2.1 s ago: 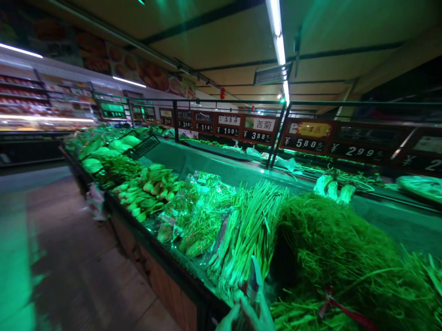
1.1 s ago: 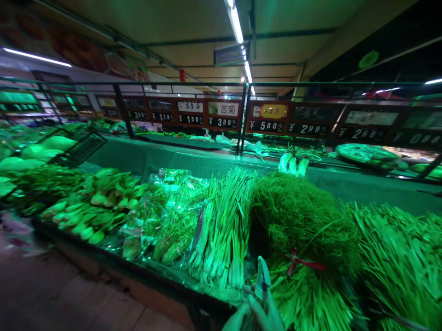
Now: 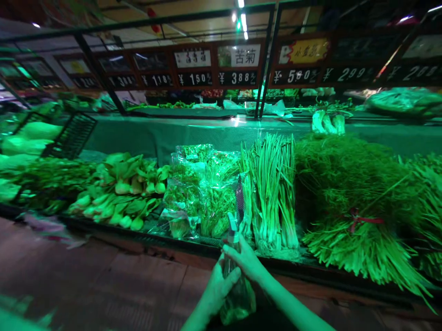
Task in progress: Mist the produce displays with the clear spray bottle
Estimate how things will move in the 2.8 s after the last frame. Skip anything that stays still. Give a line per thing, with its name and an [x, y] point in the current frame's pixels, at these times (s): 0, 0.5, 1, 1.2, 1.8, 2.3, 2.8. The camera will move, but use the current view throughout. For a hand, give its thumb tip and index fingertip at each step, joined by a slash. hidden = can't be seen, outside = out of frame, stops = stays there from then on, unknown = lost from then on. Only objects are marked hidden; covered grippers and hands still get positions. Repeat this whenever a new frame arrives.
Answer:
clear spray bottle: [235, 274] [231, 282] outside outside [232, 272] [178, 232] [151, 232]
left hand: [238, 266]/[235, 247] [236, 275]/[238, 251] outside/[317, 320] outside [237, 291]/[253, 255] [177, 235]/[194, 218] [151, 230]/[170, 216]
right hand: [224, 246]/[226, 240] [225, 248]/[228, 246] [298, 298]/[294, 280] [299, 305]/[295, 287] [240, 247]/[242, 241] [181, 211]/[190, 211] [147, 211]/[158, 210]

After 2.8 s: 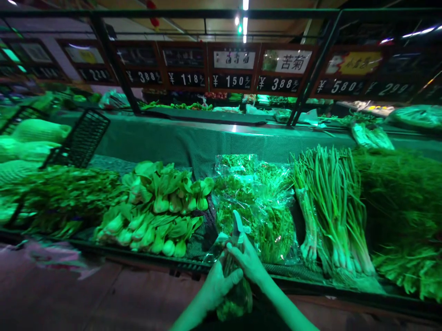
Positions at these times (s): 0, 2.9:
clear spray bottle: [234, 270] [179, 270]
left hand: [239, 269]/[237, 243] [180, 275]/[191, 235]
right hand: [227, 243]/[228, 238] [165, 262]/[181, 241]

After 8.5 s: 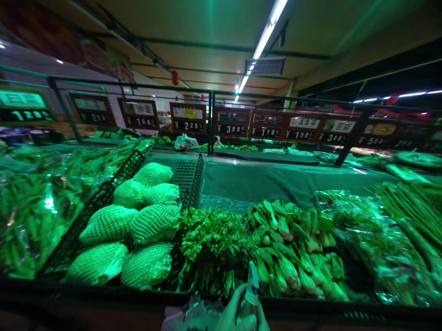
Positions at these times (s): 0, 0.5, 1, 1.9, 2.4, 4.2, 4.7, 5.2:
clear spray bottle: [247, 311] [217, 312] [87, 312] [131, 311] [146, 317] outside outside outside
left hand: [251, 320]/[251, 289] [219, 316]/[225, 282] [82, 301]/[109, 275] [107, 313]/[151, 278] [115, 330]/[164, 286] outside outside outside

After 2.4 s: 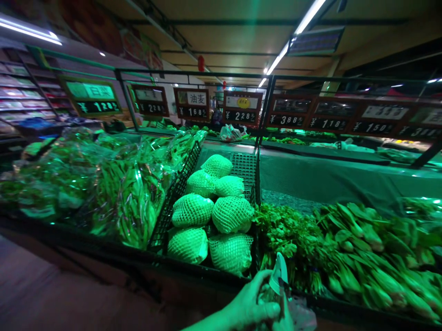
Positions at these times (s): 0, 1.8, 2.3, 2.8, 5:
clear spray bottle: [270, 303] [166, 329] [157, 313] [65, 262] [59, 219]
left hand: [279, 318]/[279, 277] outside/[199, 306] outside/[179, 297] [63, 244]/[97, 232] [36, 211]/[72, 203]

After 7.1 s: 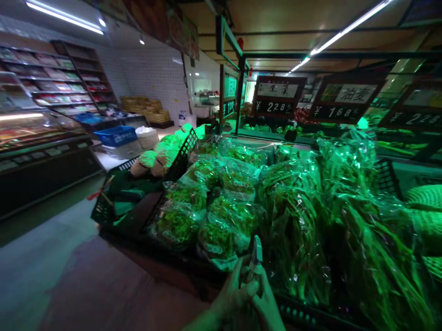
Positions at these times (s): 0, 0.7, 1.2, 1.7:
clear spray bottle: [251, 290] [136, 286] [202, 290] [166, 268]
left hand: [254, 288]/[255, 259] [141, 270]/[146, 256] [207, 285]/[227, 262] [169, 241]/[180, 230]

